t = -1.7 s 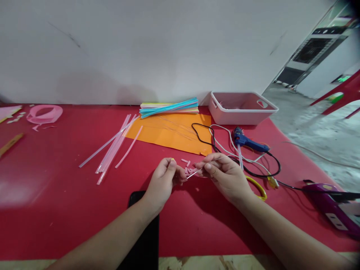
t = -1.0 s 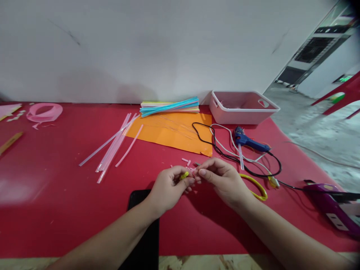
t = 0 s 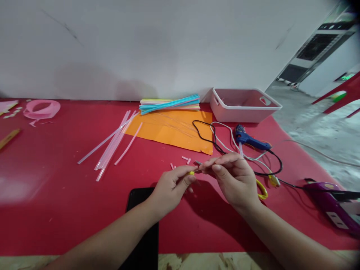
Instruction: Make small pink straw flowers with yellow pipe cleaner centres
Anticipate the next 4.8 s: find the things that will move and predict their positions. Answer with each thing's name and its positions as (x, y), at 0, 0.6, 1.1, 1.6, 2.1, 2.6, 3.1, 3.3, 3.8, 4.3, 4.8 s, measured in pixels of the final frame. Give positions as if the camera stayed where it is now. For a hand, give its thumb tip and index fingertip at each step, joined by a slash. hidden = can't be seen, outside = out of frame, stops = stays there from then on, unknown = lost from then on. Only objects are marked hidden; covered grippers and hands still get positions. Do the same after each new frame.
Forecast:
yellow pipe cleaner: (192, 173) (192, 173) (193, 173) (193, 174) (193, 173) (193, 174) (194, 175) (194, 176) (195, 178) (195, 177) (185, 164)
thin metal wire: (199, 170) (200, 171) (200, 170) (200, 170) (200, 171) (200, 170) (200, 172) (201, 173) (202, 174) (201, 174) (210, 166)
left hand: (196, 175)/(201, 173) (197, 175)/(204, 173) (197, 175)/(203, 175) (197, 173)/(203, 177) (196, 174)/(203, 178) (194, 174)/(201, 179) (196, 176)/(193, 190) (196, 178)/(191, 191) (198, 177)/(197, 192) (196, 178)/(193, 194) (189, 166)/(190, 170)
right hand: (213, 167)/(218, 165) (216, 169)/(221, 167) (215, 168)/(220, 166) (216, 169)/(223, 166) (215, 169)/(222, 167) (213, 168)/(218, 166) (211, 172)/(215, 171) (210, 170)/(215, 169) (210, 167)/(216, 166) (211, 174)/(214, 174) (218, 160)/(221, 161)

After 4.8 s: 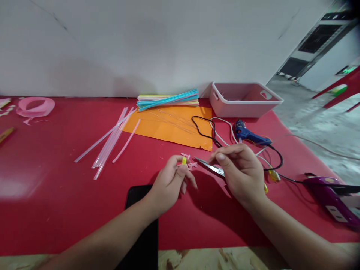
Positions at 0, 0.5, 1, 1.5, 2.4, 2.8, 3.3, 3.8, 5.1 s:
yellow pipe cleaner: (184, 160) (173, 151) (194, 171) (196, 173) (195, 174) (197, 174) (195, 174) (198, 168) (197, 171)
thin metal wire: (209, 162) hidden hidden hidden hidden hidden hidden hidden (199, 190)
left hand: (188, 163)/(189, 166) (174, 154)/(174, 155) (193, 175)/(192, 175) (195, 176)/(197, 176) (194, 177)/(194, 181) (196, 175)/(197, 181) (193, 170)/(193, 181) (189, 168)/(188, 182) (194, 169)/(190, 184)
right hand: (218, 156)/(221, 157) (198, 189)/(206, 192) (197, 172)/(196, 174) (201, 174)/(197, 170) (200, 177)/(196, 177) (207, 169)/(201, 168) (203, 175)/(198, 174) (209, 166)/(208, 170) (207, 167)/(204, 172)

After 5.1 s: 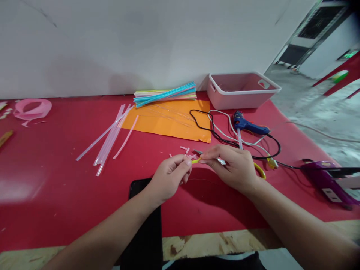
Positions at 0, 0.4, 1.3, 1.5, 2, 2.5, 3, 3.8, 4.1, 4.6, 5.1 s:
left hand: (192, 160)/(189, 174) (186, 157)/(180, 170) (189, 165)/(183, 179) (191, 162)/(183, 176) (192, 167)/(195, 165) (194, 164)/(192, 168) (194, 162)/(191, 165) (192, 163)/(191, 167) stops
right hand: (205, 157)/(202, 162) (215, 153)/(206, 157) (201, 158)/(204, 163) (209, 163)/(206, 167) (197, 166)/(198, 165) (201, 162)/(198, 164) (203, 161)/(201, 161) (197, 161)/(197, 167) (198, 163)/(197, 164) (204, 163)/(198, 160) (199, 162)/(199, 165)

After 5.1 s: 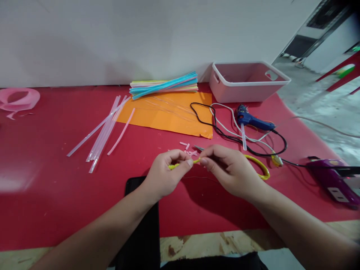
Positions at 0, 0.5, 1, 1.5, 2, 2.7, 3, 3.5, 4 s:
left hand: (194, 161)/(190, 167) (194, 159)/(189, 166) (193, 165)/(191, 170) (192, 163)/(192, 169) (195, 161)/(188, 164) (196, 161)/(191, 167) (190, 162)/(192, 165) (188, 159)/(189, 162) (187, 155)/(185, 161)
right hand: (200, 159)/(200, 163) (204, 157)/(201, 161) (200, 154)/(206, 171) (201, 158)/(207, 169) (205, 158)/(207, 162) (211, 153)/(209, 161) (206, 153)/(211, 173) (206, 157)/(210, 163) (211, 159)/(207, 162)

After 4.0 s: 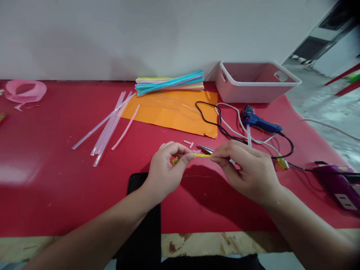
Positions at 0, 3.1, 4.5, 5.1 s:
yellow pipe cleaner: (197, 155) (208, 170) (177, 143) (185, 152)
red and yellow scissors: (231, 161) (254, 201) hidden (235, 156)
left hand: (192, 153)/(189, 159) (204, 177)/(201, 180) (180, 143)/(181, 149) (190, 146)/(187, 149)
right hand: (216, 158)/(212, 161) (253, 193)/(254, 234) unknown

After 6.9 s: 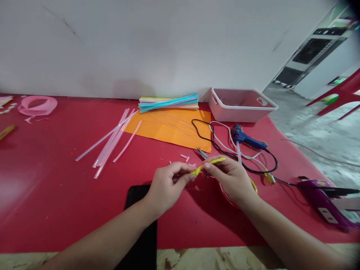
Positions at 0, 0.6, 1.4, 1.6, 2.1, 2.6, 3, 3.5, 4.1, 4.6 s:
yellow pipe cleaner: (204, 166) (196, 178) (199, 174) (208, 168) (205, 173) (190, 185) (183, 187) (193, 168) (201, 173) (197, 170)
left hand: (194, 175)/(195, 172) (190, 165)/(186, 174) (185, 162)/(183, 169) (195, 174)/(191, 181) (187, 179)/(189, 182) (187, 160)/(181, 161) (193, 169)/(191, 166) (189, 164)/(187, 159) (196, 180)/(192, 181) (189, 165)/(175, 167)
right hand: (204, 165)/(204, 165) (201, 185)/(198, 185) (211, 170)/(211, 175) (216, 155)/(220, 161) (223, 170)/(222, 171) (205, 201)/(190, 193) (195, 178)/(198, 177) (192, 173)/(192, 174) (203, 167)/(201, 168) (204, 175)/(204, 178)

